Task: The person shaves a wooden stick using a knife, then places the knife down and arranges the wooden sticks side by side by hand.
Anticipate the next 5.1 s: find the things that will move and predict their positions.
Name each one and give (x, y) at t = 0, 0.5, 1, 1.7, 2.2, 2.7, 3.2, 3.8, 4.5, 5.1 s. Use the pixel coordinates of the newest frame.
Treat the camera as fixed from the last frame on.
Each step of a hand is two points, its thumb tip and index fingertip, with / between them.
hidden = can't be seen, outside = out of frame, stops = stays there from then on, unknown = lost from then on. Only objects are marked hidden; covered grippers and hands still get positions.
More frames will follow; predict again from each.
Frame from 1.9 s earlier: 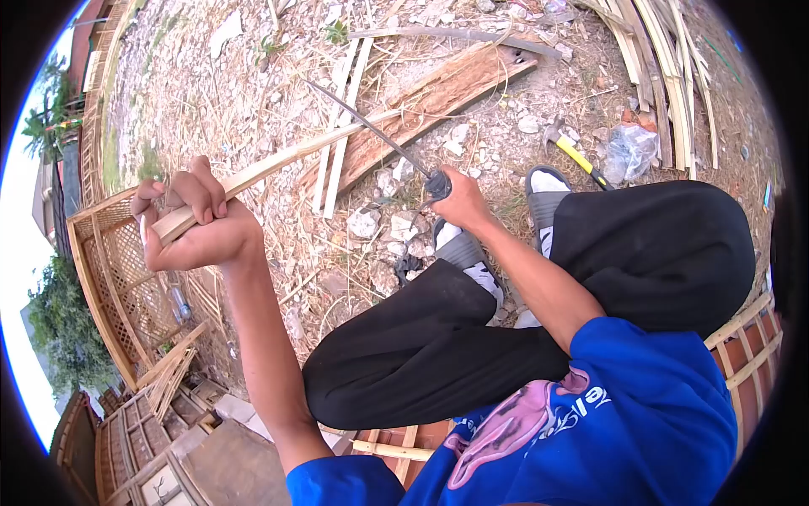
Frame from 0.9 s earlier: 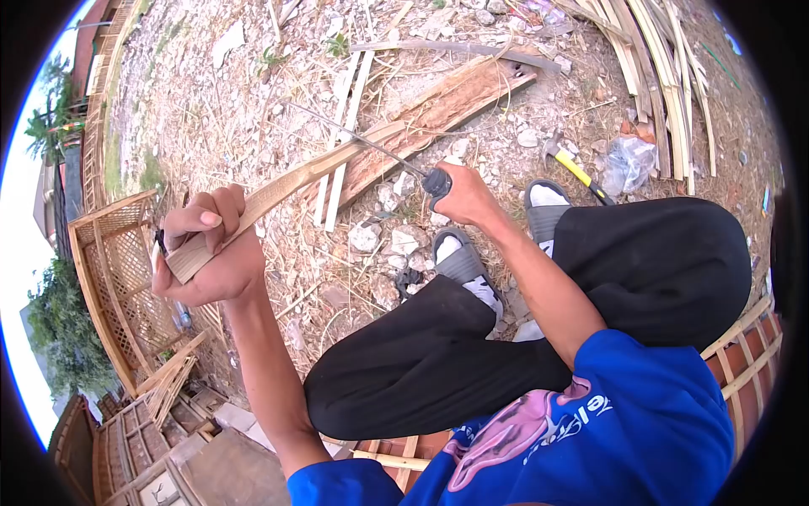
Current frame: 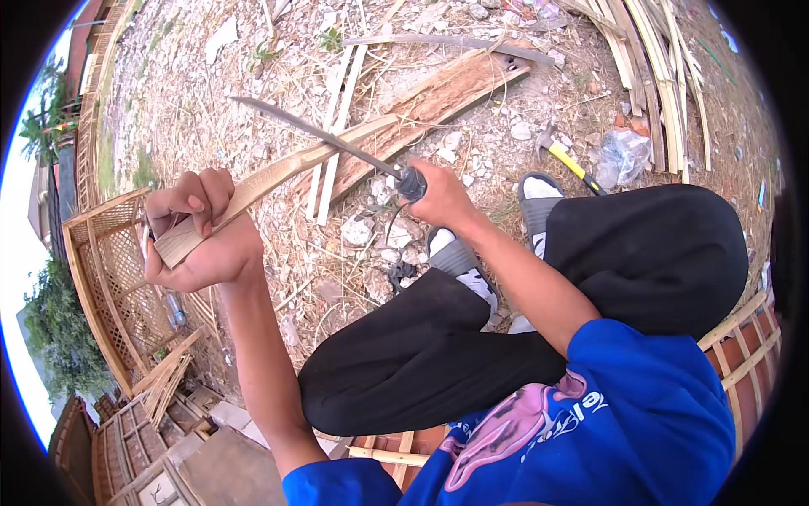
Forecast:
wooden stick: (278, 173) (277, 169) (282, 166) (276, 170) (257, 191) (265, 197) (265, 189) (273, 181) (268, 183) (264, 185)
long knife with black handle: (341, 144) (334, 149) (336, 147) (410, 153) (410, 149) (398, 161) (301, 165) (315, 154) (339, 152) (384, 153)
left hand: (152, 240)/(187, 211) (152, 235)/(184, 212) (150, 234)/(184, 208) (142, 240)/(165, 220) (124, 283)/(143, 265) (139, 276)/(159, 257) (129, 271)/(167, 243) (131, 263)/(181, 234) (131, 263)/(172, 236) (134, 261)/(170, 236)
right hand: (405, 199)/(409, 181) (405, 206)/(407, 183) (411, 201)/(414, 179) (446, 209)/(451, 193) (436, 202)/(441, 186) (444, 211)/(449, 198) (368, 222)/(370, 200) (388, 204)/(388, 184) (397, 206)/(400, 189) (419, 204)/(420, 190)

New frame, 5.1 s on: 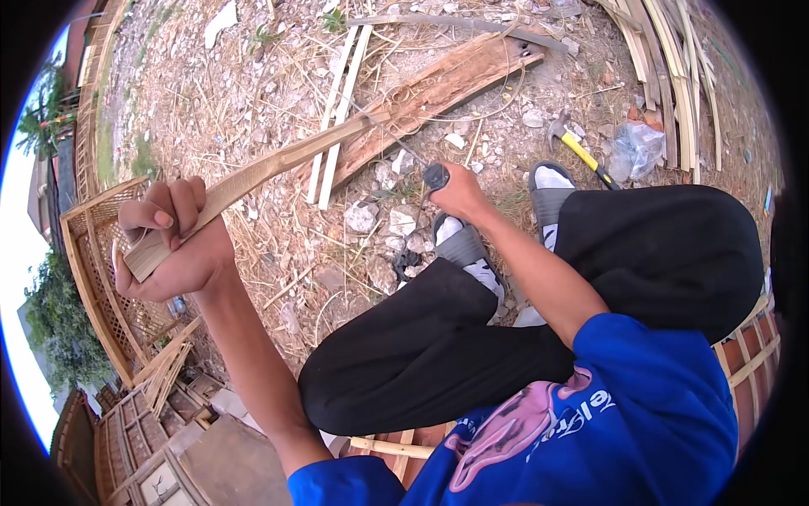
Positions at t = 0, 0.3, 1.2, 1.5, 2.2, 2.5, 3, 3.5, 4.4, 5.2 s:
wooden stick: (262, 171) (266, 166) (263, 164) (234, 171) (197, 238) (179, 196) (350, 7) outside outside (259, 126)
long knife with black handle: (392, 137) (337, 139) (415, 142) (370, 140) (275, 50) (163, 68) hidden hidden hidden (228, 14)
left hand: (120, 261)/(158, 231) (119, 249)/(158, 226) (112, 249)/(156, 217) (104, 240)/(128, 206) (128, 248)/(141, 231) (85, 312)/(66, 259) (203, 287)/(178, 195) (311, 244)/(282, 180) (267, 165)/(143, 80) (180, 109)/(155, 54)
right hand: (427, 191)/(429, 177) (404, 202)/(402, 175) (452, 200)/(458, 182) (416, 197)/(420, 175) (311, 180)/(324, 130) (252, 176)/(268, 125) unknown

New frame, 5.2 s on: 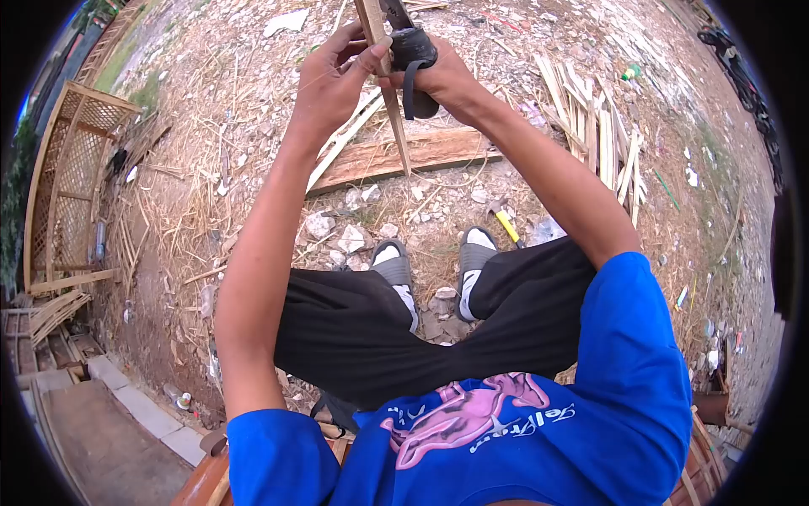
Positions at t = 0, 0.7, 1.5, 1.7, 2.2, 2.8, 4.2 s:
wooden stick: (386, 82) (330, 99) (324, 121) (331, 120) (331, 121) (329, 131) (346, 118)
long knife with black handle: (407, 38) (425, 149) (403, 184) (400, 180) (402, 185) (402, 189) (379, 114)
left hand: (388, 52)/(371, 23) (326, 80)/(305, 67) (316, 112)/(293, 103) (325, 113)/(301, 105) (319, 109)/(292, 100) (303, 112)/(270, 107) (331, 78)/(297, 64)
right hand: (387, 79)/(385, 53) (420, 204)/(428, 195) (410, 236)/(418, 225) (408, 232)/(416, 221) (408, 233)/(415, 222) (419, 239)/(425, 227) (378, 190)/(390, 176)

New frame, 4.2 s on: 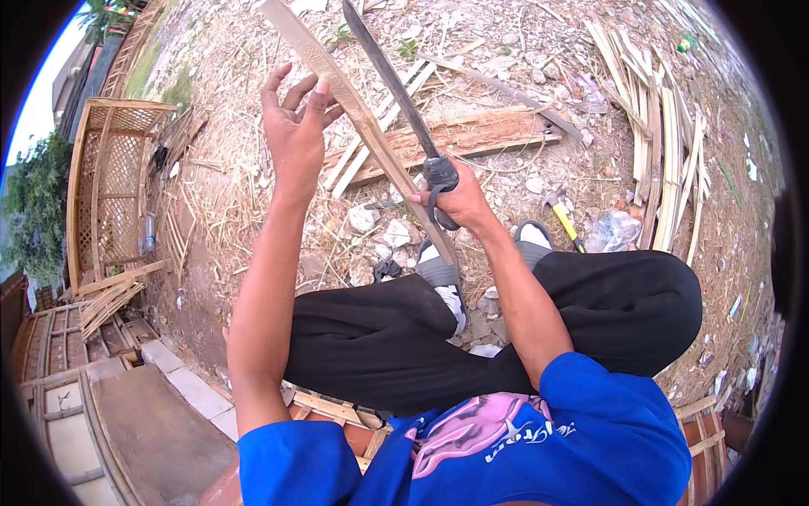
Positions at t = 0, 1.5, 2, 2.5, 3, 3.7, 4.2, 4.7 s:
wooden stick: (363, 123) (440, 153) (434, 141) (391, 130) (359, 112) (339, 149) (350, 146) (362, 143)
long knife with black handle: (407, 108) (526, 101) (519, 116) (463, 97) (390, 98) (355, 145) (393, 142) (388, 144)
left hand: (330, 83)/(292, 68) (422, 247)/(398, 215) (386, 212)/(380, 194) (336, 149)/(336, 137) (268, 86)/(269, 94) (201, 138)/(236, 162) (215, 136)/(246, 162) (219, 129)/(255, 155)
right hand: (413, 199)/(426, 181) (479, 154)/(528, 138) (490, 161)/(525, 135) (461, 161)/(479, 122) (407, 191)/(426, 136) (405, 223)/(407, 196) (422, 212)/(428, 194) (420, 214)/(425, 198)

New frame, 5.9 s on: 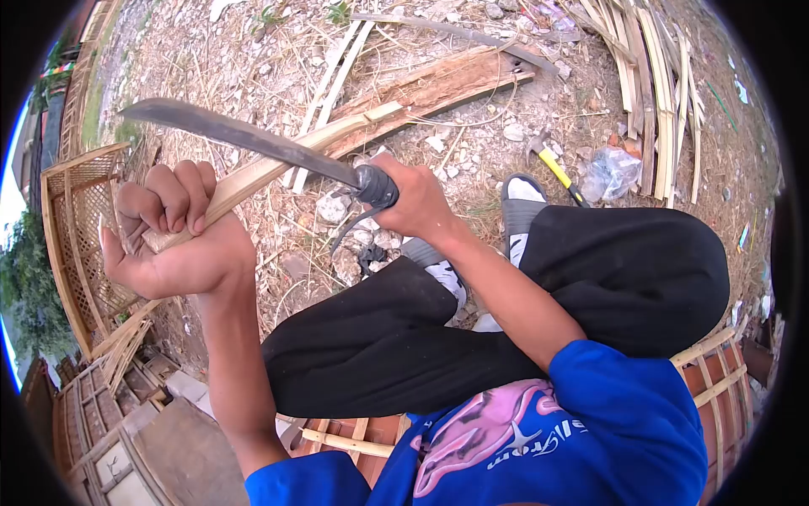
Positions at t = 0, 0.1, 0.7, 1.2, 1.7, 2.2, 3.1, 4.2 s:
wooden stick: (276, 164) (279, 166) (268, 163) (265, 157) (264, 155) (266, 156) (263, 147) (237, 158)
long knife with black handle: (278, 148) (377, 122) (287, 144) (358, 120) (403, 120) (413, 130) (426, 142) (423, 115)
left hand: (103, 227)/(157, 232) (103, 239)/(157, 241) (98, 222)/(151, 223) (85, 217)/(145, 207) (83, 213)/(145, 203) (83, 209)/(145, 203) (78, 205)/(133, 196) (79, 249)/(111, 240)
right hand: (371, 202)/(375, 178) (418, 182)/(425, 168) (380, 195)/(381, 166) (405, 199)/(410, 176) (425, 189)/(430, 175) (443, 188)/(450, 178) (435, 200)/(434, 196) (422, 174)/(431, 158)

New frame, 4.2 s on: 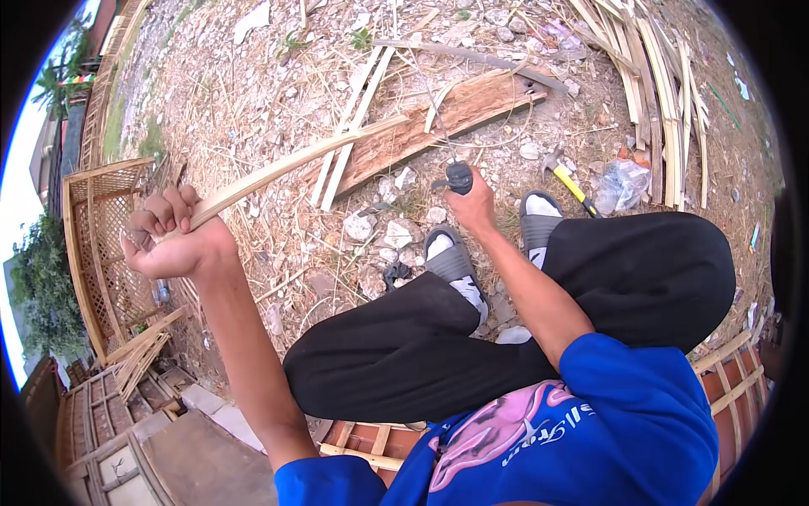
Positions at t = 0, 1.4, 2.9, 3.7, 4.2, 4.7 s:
wooden stick: (281, 168) (325, 163) (317, 151) (312, 158) (295, 159) (288, 160)
long knife with black handle: (445, 137) (376, 137) (385, 147) (416, 155) (415, 146) (431, 147)
left hand: (120, 237)/(155, 233) (130, 236)/(218, 217) (128, 210)/(208, 192) (117, 230)/(185, 221) (121, 222)/(182, 210) (125, 225)/(174, 219)
right hand: (445, 191)/(454, 176) (415, 205)/(420, 185) (438, 218)/(441, 197) (440, 216)/(447, 198) (442, 204)/(449, 188) (461, 197)/(469, 186)

